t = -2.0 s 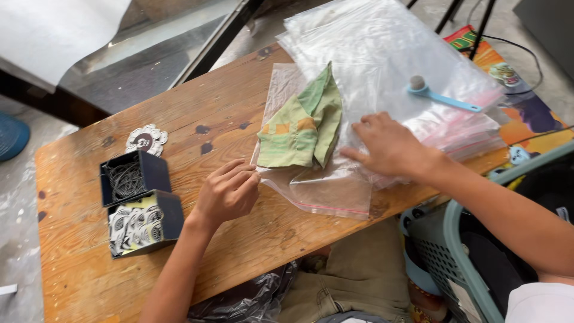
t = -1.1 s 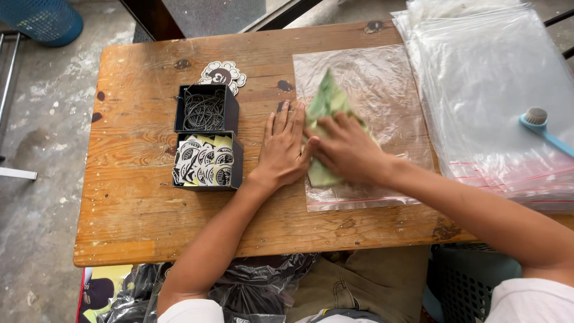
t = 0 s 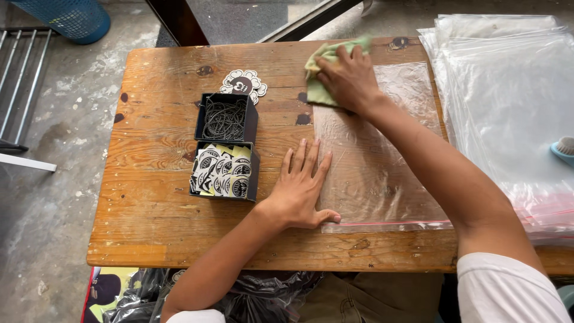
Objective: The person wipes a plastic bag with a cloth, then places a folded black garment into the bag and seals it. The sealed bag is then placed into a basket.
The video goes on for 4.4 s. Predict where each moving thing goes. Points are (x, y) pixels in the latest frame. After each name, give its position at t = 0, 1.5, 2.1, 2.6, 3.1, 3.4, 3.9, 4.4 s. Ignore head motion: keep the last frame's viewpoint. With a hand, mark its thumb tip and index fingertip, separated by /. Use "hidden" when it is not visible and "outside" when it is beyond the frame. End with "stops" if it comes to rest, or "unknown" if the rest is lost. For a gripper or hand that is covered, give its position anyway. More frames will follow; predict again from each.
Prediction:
green and orange cloth: (334, 72) (405, 114) (419, 171) (428, 210) (328, 227) (345, 176) (330, 92) (405, 79)
left hand: (342, 219)/(330, 151) (333, 233)/(325, 157) (333, 233)/(327, 156) (340, 230)/(326, 159) (343, 184)/(325, 144) (332, 241)/(316, 149) (335, 235)/(329, 154) (331, 242)/(325, 160)
right hand: (316, 73)/(316, 57) (409, 117)/(411, 96) (419, 172)/(413, 145) (429, 212)/(425, 180) (319, 230)/(296, 215) (336, 185)/(320, 169) (316, 93)/(316, 75) (403, 80)/(409, 59)

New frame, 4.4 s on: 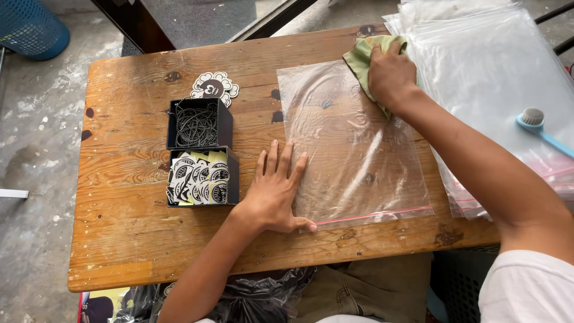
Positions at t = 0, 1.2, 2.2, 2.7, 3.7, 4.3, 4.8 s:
green and orange cloth: (374, 67) (385, 182) (296, 84) (326, 129) (326, 161) (405, 182) (372, 75)
left hand: (317, 238)/(303, 156) (313, 163)/(304, 158) (319, 226)/(307, 151) (313, 231)/(306, 175) (320, 172)/(294, 134) (328, 225)/(320, 152) (327, 220)/(319, 149)
right hand: (372, 68)/(377, 47) (386, 185)/(383, 156) (283, 83)/(278, 66) (322, 132)/(309, 119) (306, 172)/(294, 157) (400, 185)/(402, 157) (375, 76)/(375, 54)

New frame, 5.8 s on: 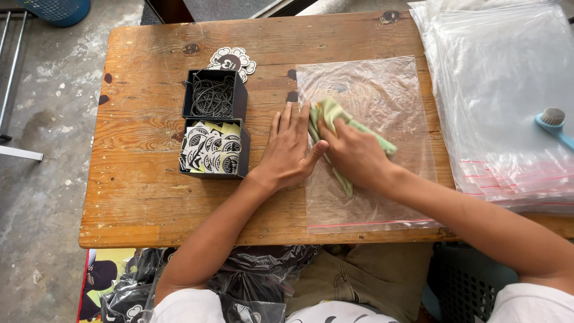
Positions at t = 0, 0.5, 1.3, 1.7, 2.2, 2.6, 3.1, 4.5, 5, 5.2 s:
clear plastic zip bag: (365, 143) (365, 143) (401, 106) (375, 150) (366, 147) stops
green and orange cloth: (343, 136) (400, 233) (547, 146) (538, 146) (394, 165) (323, 150) (334, 173) (343, 151) (372, 107) (344, 182)
left hand: (331, 145)/(310, 103) (329, 182)/(336, 138) (334, 85)/(337, 100) (314, 82)/(315, 97) (312, 151)/(318, 122) (299, 152)/(310, 117) (313, 172)/(313, 119) (327, 190)/(310, 133) (327, 195)/(312, 133) (323, 197)/(311, 134)
right hand: (326, 145)/(316, 130) (415, 234)/(385, 222) outside outside/(567, 105) (397, 173)/(395, 127) (316, 159)/(308, 140) (344, 176)/(319, 159) (340, 159)/(332, 136) (375, 113)/(375, 92) (339, 189)/(329, 172)

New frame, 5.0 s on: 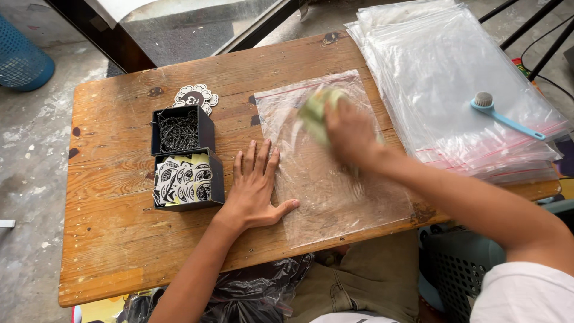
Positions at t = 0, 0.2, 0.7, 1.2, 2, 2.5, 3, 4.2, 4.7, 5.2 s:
green and orange cloth: (327, 118) (314, 191) (325, 202) (341, 181) (267, 128) (302, 116) (321, 186) (265, 118) (356, 114) (341, 189)
left hand: (300, 206)/(277, 151) (298, 208)/(276, 152) (297, 209)/(277, 153) (289, 183)/(279, 153) (302, 207)/(270, 141) (299, 196)/(276, 149) (287, 175)/(278, 152) (293, 189)/(276, 149) (293, 189)/(279, 150) (290, 180)/(281, 152)
right hand: (332, 123)/(328, 105) (310, 199)/(298, 184) (323, 213)/(311, 193) (346, 196)/(343, 167) (272, 136)/(256, 123) (304, 120)/(295, 108) (319, 196)/(304, 176) (259, 127)/(252, 111) (362, 120)/(357, 98) (345, 194)/(331, 174)

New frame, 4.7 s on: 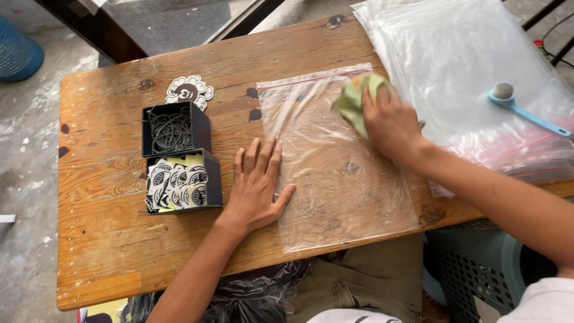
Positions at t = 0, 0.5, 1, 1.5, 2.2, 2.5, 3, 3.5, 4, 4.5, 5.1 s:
clear plastic zip bag: (333, 156) (333, 156) (333, 156) (333, 156) (336, 163) (346, 161) (328, 136) (320, 127) (318, 124) (319, 114) (314, 110)
green and orange cloth: (363, 105) (346, 187) (294, 214) (299, 91) (457, 61) (463, 71) stops
left hand: (295, 189)/(280, 147) (292, 180)/(282, 149) (282, 172)/(283, 147) (301, 200)/(292, 150) (311, 182)/(308, 180) (303, 117)/(315, 125) (258, 123)/(245, 117) (337, 204)/(325, 193) (338, 204)/(325, 180) (296, 194)/(290, 175) (528, 277)/(521, 262)
right hand: (370, 113)/(364, 88) (350, 195)/(336, 174) (292, 218)/(277, 213) (303, 97)/(289, 75) (429, 90)/(449, 42) (483, 99)/(391, 127) (385, 138)/(385, 137) (380, 147)/(395, 108) (367, 165)/(367, 165) (389, 170)/(395, 148) outside

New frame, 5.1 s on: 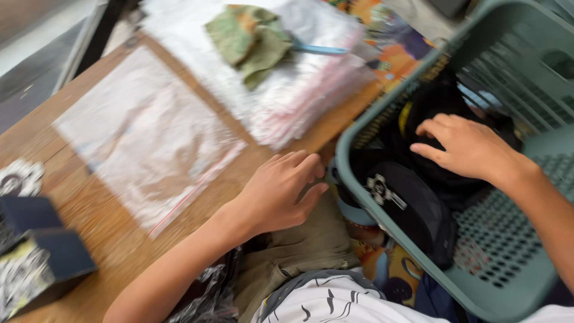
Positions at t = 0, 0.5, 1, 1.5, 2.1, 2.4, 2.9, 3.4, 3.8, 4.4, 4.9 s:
black fabric pouch with skull tag: (405, 208) (409, 206) (419, 207) (472, 133) (185, 183) (149, 173) (120, 202) (182, 169) (247, 173) (267, 198) (241, 187)
left hand: (323, 188)/(317, 178) (383, 172)/(376, 166) (388, 175)/(374, 171) (377, 76)/(378, 51) (159, 156)/(166, 149) (140, 165)/(143, 154) (137, 173)/(142, 171) (189, 203)/(177, 190) (191, 194)/(184, 191) (174, 177)/(173, 185) (191, 161)/(180, 170)
right hand: (416, 148)/(422, 135) (420, 208)/(434, 207) (440, 207)/(443, 193) (539, 116)/(540, 91) (247, 160)/(241, 132) (221, 141)/(198, 112) (167, 229)/(160, 168) (232, 162)/(220, 138) (292, 167)/(274, 144) (301, 193)/(280, 171) (256, 174)/(246, 154)

